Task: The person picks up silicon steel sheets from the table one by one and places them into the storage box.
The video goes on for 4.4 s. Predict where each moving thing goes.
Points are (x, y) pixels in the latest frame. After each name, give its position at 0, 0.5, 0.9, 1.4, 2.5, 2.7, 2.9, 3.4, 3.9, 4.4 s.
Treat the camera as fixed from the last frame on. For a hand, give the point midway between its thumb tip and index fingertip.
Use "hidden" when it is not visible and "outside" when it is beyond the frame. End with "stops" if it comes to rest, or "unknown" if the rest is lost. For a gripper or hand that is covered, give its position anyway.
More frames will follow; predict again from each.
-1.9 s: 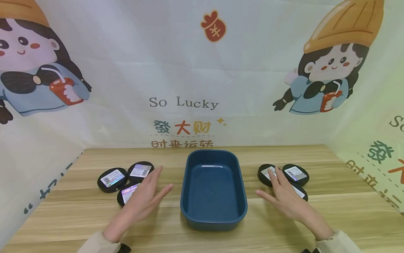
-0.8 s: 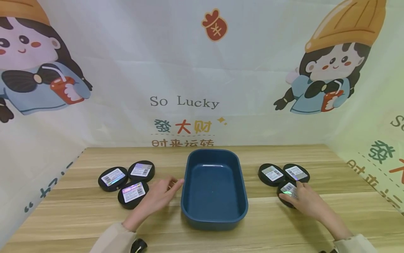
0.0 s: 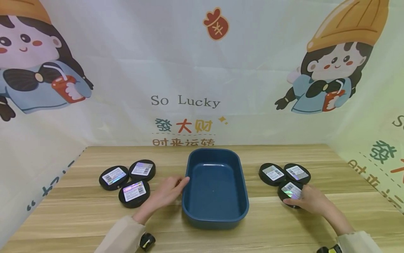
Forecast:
round black disc with shiny label: (292, 194) (292, 193) (292, 193) (292, 192) (271, 177) (266, 177) (257, 175) (242, 169) (231, 162) (223, 164)
right hand: (281, 195) (281, 193) (282, 191) (283, 191) (262, 174) (257, 173) (250, 171) (235, 166) (224, 160) (218, 161)

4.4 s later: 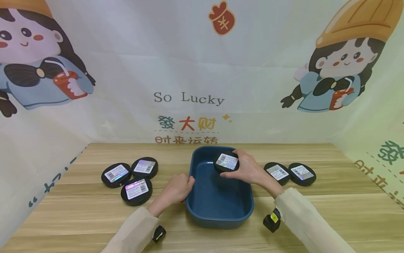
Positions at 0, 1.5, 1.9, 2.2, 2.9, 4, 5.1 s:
round black disc with shiny label: (227, 163) (216, 170) stops
right hand: (221, 160) (211, 168) (212, 169) (213, 171) (217, 173) (230, 156) (268, 166)

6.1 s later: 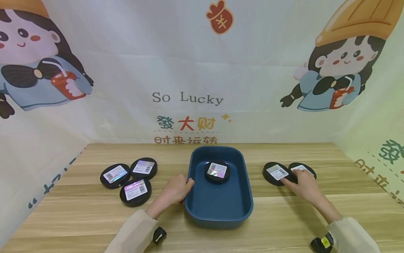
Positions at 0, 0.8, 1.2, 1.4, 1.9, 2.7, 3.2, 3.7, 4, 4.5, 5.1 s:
round black disc with shiny label: (302, 173) (302, 173) (302, 173) (302, 173) (302, 173) (302, 174) (304, 175) (306, 171) (303, 168) (295, 166) (281, 162)
right hand: (276, 173) (292, 173) (291, 174) (290, 174) (288, 176) (290, 177) (293, 177) (295, 171) (291, 169) (285, 166) (273, 160)

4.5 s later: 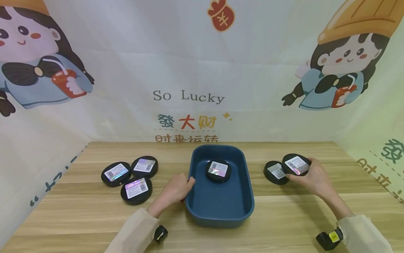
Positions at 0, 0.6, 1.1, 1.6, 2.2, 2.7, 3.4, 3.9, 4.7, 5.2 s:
round black disc with shiny label: (297, 165) (283, 161) (272, 160) (257, 158) (240, 156) (231, 157) (226, 160) (221, 162) (218, 164) (219, 165)
right hand: (287, 165) (274, 159) (264, 158) (249, 156) (234, 154) (224, 155) (221, 157) (216, 158) stops

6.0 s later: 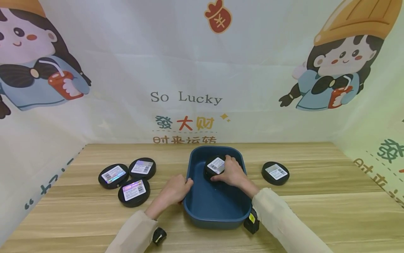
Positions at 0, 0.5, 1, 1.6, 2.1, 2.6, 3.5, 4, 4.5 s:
right hand: (213, 165) (212, 165) (214, 165) (220, 158) (228, 152) (245, 152) (265, 155) (269, 158) (269, 164)

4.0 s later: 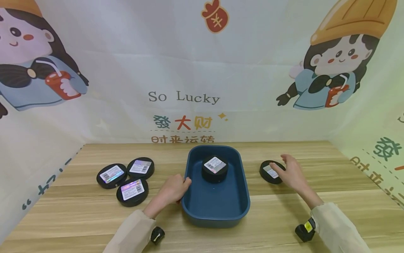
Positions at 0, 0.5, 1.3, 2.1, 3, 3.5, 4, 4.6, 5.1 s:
round black disc with shiny label: (273, 171) (273, 171) (273, 171) (273, 171) (273, 172) (274, 170) (275, 169) (272, 167) (264, 164)
right hand: (267, 157) (267, 163) (264, 170) (263, 171) (264, 172) (264, 170) (266, 168) (264, 164) (256, 161)

